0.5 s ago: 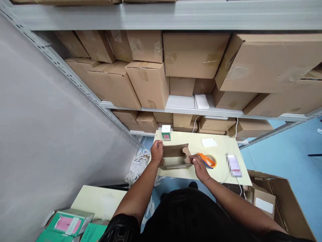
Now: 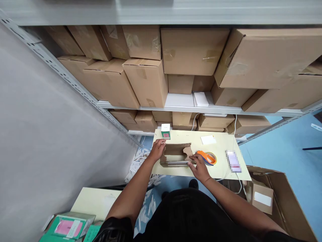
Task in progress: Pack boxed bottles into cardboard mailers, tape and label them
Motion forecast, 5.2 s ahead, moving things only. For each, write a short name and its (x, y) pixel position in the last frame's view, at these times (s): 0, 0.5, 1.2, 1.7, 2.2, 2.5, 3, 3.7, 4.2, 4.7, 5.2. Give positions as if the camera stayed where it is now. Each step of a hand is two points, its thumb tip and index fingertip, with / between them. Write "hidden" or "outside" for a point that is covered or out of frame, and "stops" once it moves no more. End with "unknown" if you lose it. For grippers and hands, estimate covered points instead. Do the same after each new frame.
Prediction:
brown cardboard mailer box: (177, 155) (177, 159) (179, 156) (181, 155) (179, 158) (176, 158) (178, 157) (175, 163) (175, 162) (177, 161) (180, 156)
orange and blue tape dispenser: (207, 158) (207, 158) (203, 156) (207, 155) (182, 153) (183, 152) (202, 152) (174, 156) (180, 155) (178, 155) (182, 151)
left hand: (165, 143)/(166, 142) (163, 151)/(166, 147) (165, 154)/(168, 151) (167, 154)/(171, 151) (169, 158)/(173, 155) (167, 159)/(171, 155) (168, 155)/(170, 157) (160, 151)/(163, 155) (156, 155)/(158, 158) (163, 157)/(162, 148) (174, 164)/(169, 147)
right hand: (189, 162)/(188, 157) (189, 161)/(192, 158) (203, 160)/(202, 158) (211, 158)/(211, 159) (183, 149)/(188, 155) (181, 149)/(188, 155) (203, 148)/(206, 157) (172, 153)/(181, 157) (176, 153)/(186, 156) (176, 152)/(185, 155) (179, 149)/(189, 152)

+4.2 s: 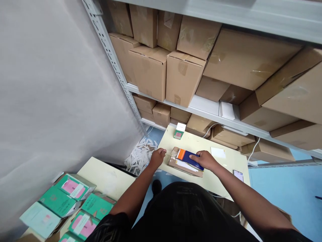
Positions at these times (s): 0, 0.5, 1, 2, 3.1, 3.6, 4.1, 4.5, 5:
brown cardboard mailer box: (185, 164) (187, 164) (191, 160) (192, 156) (190, 157) (193, 156) (191, 158) (190, 163) (159, 204)
orange and blue tape dispenser: (189, 159) (188, 158) (193, 155) (212, 175) (214, 167) stops
left hand: (166, 150)/(167, 154) (172, 154)/(173, 146) (181, 166)/(181, 147) (180, 163)/(180, 145) (174, 163)/(176, 156) (178, 147)/(180, 148) (177, 155)/(175, 151) (172, 165)/(172, 161) (134, 240)/(138, 224)
right hand: (189, 156)/(198, 162) (188, 155)/(196, 161) (192, 153)/(201, 159) (211, 163)/(213, 171) (205, 165)/(202, 169) (212, 157)/(204, 159) (204, 166)/(203, 163) (206, 164)/(205, 167) (177, 179)/(175, 176)

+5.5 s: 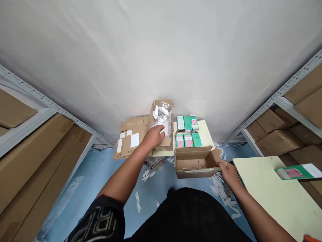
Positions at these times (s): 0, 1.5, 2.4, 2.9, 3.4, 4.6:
brown cardboard mailer box: (196, 162) (177, 161) (233, 170) (298, 193) (294, 190) (295, 189)
green and white bottle box: (298, 172) (298, 172) (298, 172) (298, 172) (295, 165) (283, 191)
crumpled clear plastic padding: hidden (180, 159) (228, 170) (297, 194) (289, 187) hidden
left hand: (165, 134)/(166, 129) (172, 153)/(175, 154) (221, 156)/(221, 152) (271, 175)/(265, 170) (321, 167)/(313, 157) (296, 173)/(289, 171)
right hand: (218, 162)/(215, 164) (196, 158)/(194, 162) (261, 188)/(253, 187) outside/(315, 218) outside outside/(320, 215)

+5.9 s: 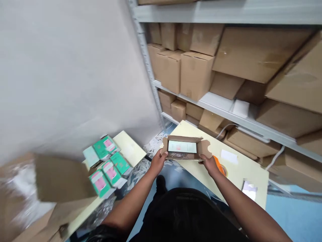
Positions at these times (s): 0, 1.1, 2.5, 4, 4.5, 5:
brown cardboard mailer box: (184, 148) (100, 214) (117, 212) (144, 190) (179, 159) (191, 145)
green and white bottle box: (182, 147) (112, 203) (128, 198) (151, 181) (178, 156) (191, 145)
crumpled clear plastic padding: hidden (29, 206) (99, 223) (129, 208) (178, 159) (190, 144)
left hand: (166, 151)/(167, 148) (46, 219)/(50, 205) outside (123, 219)/(135, 205) (164, 162)/(163, 154) (178, 141)/(182, 136)
right hand: (200, 154)/(200, 152) (101, 219)/(108, 209) (117, 214)/(123, 209) (155, 192)/(157, 190) (197, 167)/(195, 168) (203, 155)/(204, 151)

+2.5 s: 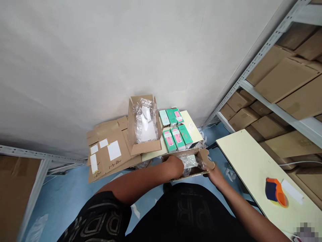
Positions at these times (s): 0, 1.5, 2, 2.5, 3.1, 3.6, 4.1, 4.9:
brown cardboard mailer box: (190, 165) (217, 163) (253, 158) (264, 152) (261, 151) (264, 154) (263, 153) (266, 151)
orange and blue tape dispenser: (276, 192) (276, 192) (276, 192) (276, 192) (276, 192) (268, 181) (281, 192) (259, 154)
green and white bottle box: (189, 161) (218, 161) (253, 156) (264, 150) hidden hidden hidden hidden
crumpled clear plastic padding: (189, 163) (234, 168) (253, 158) (264, 151) (263, 149) hidden hidden hidden
left hand: (181, 175)/(179, 173) (233, 172)/(237, 169) (246, 152)/(241, 146) (253, 143)/(255, 140) (258, 141)/(263, 136) (257, 143)/(257, 145) (257, 146)/(257, 149) (266, 139)/(260, 142)
right hand: (202, 166)/(203, 166) (234, 170)/(231, 169) (270, 174)/(263, 174) (280, 169)/(274, 166) (270, 161)/(269, 164) (273, 175)/(275, 176) (292, 189)/(286, 191) (272, 148)/(273, 157)

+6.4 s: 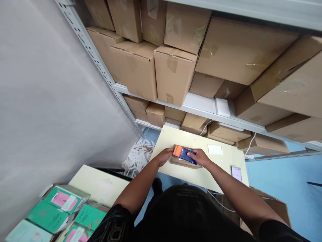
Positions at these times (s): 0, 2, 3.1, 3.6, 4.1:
brown cardboard mailer box: (187, 159) (190, 158) stops
orange and blue tape dispenser: (185, 155) (193, 154) (226, 156) (214, 156) (214, 165)
left hand: (179, 153)/(181, 152) (176, 155)/(173, 158) (186, 164)/(182, 149) stops
right hand: (187, 154)/(192, 159) (193, 153)/(199, 156) (226, 155)/(234, 159) (210, 153)/(217, 155) (219, 163)/(219, 170)

